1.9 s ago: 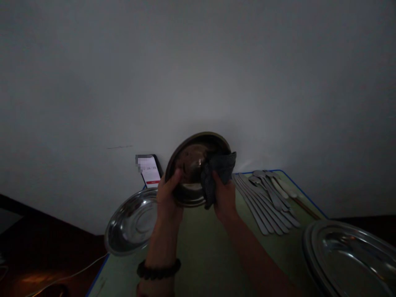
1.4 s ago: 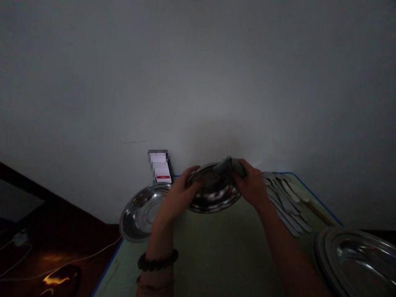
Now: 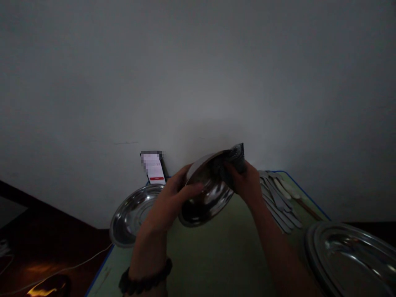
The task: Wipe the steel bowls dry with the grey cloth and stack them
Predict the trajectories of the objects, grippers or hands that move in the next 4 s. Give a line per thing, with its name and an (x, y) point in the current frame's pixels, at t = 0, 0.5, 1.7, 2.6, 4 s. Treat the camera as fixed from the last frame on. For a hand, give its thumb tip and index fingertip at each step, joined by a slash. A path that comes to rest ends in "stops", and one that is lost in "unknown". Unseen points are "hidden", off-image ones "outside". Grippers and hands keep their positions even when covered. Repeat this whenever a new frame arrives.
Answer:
round steel bowl: (207, 190) (195, 160) (198, 168) (208, 179) (235, 183)
grey cloth: (234, 161) (218, 167) (215, 164) (196, 180) (231, 170)
left hand: (199, 185)/(203, 168) (181, 169)/(185, 161) (184, 164)/(188, 156) (184, 165)/(191, 170) (211, 166)/(223, 169)
right hand: (227, 162)/(228, 165) (214, 169)/(212, 170) (221, 167)/(227, 155) (190, 188)/(183, 180) (227, 168)/(223, 161)

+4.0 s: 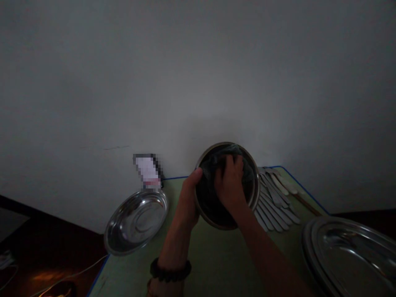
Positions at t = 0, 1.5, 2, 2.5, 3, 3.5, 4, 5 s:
round steel bowl: (226, 185) (169, 164) (218, 159) (176, 157) (202, 168) (231, 189) (188, 169) (192, 166)
grey cloth: (224, 171) (193, 172) (211, 165) (174, 182) (218, 158) (203, 160) (174, 186) (198, 187)
left hand: (201, 168)/(214, 171) (129, 166)/(149, 154) (195, 180)/(193, 156) (148, 166)/(161, 161) (180, 164)/(186, 155) (189, 165)/(207, 162) (158, 162)/(169, 164) (162, 163)/(178, 163)
right hand: (220, 168)/(216, 161) (194, 192)/(183, 187) (199, 172)/(188, 155) (176, 199)/(167, 190) (221, 163)/(235, 141) (212, 168)/(207, 143) (177, 202)/(169, 195) (196, 192)/(187, 189)

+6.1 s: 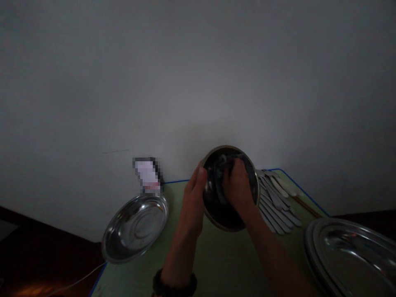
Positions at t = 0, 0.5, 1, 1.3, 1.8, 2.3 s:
round steel bowl: (228, 188) (228, 189) (194, 177) (201, 183) (205, 183) (208, 185)
grey cloth: (224, 173) (215, 173) (194, 206) (213, 186) (197, 188) (209, 158)
left hand: (201, 169)/(209, 163) (196, 169)/(208, 160) (169, 168)/(179, 162) (181, 168)/(185, 159) (178, 170)/(188, 162) (193, 173)/(193, 158)
right hand: (226, 167)/(221, 163) (208, 171)/(210, 163) (194, 202)/(187, 198) (215, 180)/(213, 178) (191, 189)/(190, 177) (203, 170)/(196, 162)

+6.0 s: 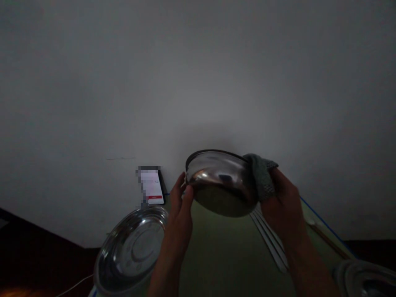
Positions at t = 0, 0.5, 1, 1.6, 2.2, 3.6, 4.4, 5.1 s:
round steel bowl: (222, 183) (208, 208) (220, 225) (215, 218) (208, 183) (220, 231) (206, 209) (214, 194)
grey cloth: (262, 173) (259, 193) (226, 194) (253, 194) (254, 183) (230, 209) (255, 191) (265, 184)
left hand: (188, 181)/(185, 172) (167, 195)/(168, 196) (193, 190)/(196, 198) (172, 198)/(175, 196) (168, 187)/(176, 189) (199, 201)/(197, 218) (156, 192)/(166, 198) (170, 191)/(174, 199)
right hand: (256, 172)/(246, 172) (252, 184)/(242, 196) (227, 189)/(225, 201) (247, 183)/(243, 203) (254, 171)/(241, 179) (226, 200)/(226, 212) (250, 182)/(249, 195) (259, 173)/(245, 179)

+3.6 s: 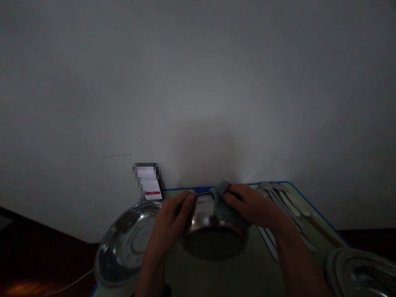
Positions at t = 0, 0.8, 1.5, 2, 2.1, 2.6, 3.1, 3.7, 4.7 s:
round steel bowl: (214, 225) (200, 204) (209, 189) (219, 233) (216, 228) (193, 193) (190, 197) (189, 185) (193, 174)
grey cloth: (225, 204) (249, 186) (259, 179) (224, 203) (222, 199) (259, 158) (195, 180) (214, 172) (198, 174)
left hand: (194, 197)/(192, 213) (150, 189)/(161, 194) (164, 187)/(168, 195) (202, 204)/(199, 217) (194, 198)/(194, 204) (171, 184)/(176, 190) (172, 190)/(178, 195) (154, 185)/(163, 178) (177, 178)/(188, 180)
right hand: (220, 195)/(221, 207) (244, 177)/(243, 190) (253, 168)/(240, 174) (223, 196)/(226, 210) (221, 192)/(224, 205) (270, 159)/(258, 163) (183, 207)/(176, 182) (223, 170)/(216, 151) (193, 195)/(189, 168)

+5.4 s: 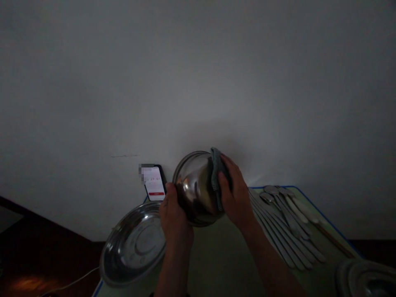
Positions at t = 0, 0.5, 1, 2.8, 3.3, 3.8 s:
round steel bowl: (200, 188) (195, 181) hidden hidden (198, 180) hidden
grey cloth: (217, 175) (214, 174) (212, 177) (225, 173) (209, 189) (245, 186)
right hand: (222, 174)/(219, 157) (215, 179)/(215, 160) (210, 186)/(209, 163) (220, 185)/(228, 153) (200, 207)/(210, 165) (253, 176)/(248, 157)

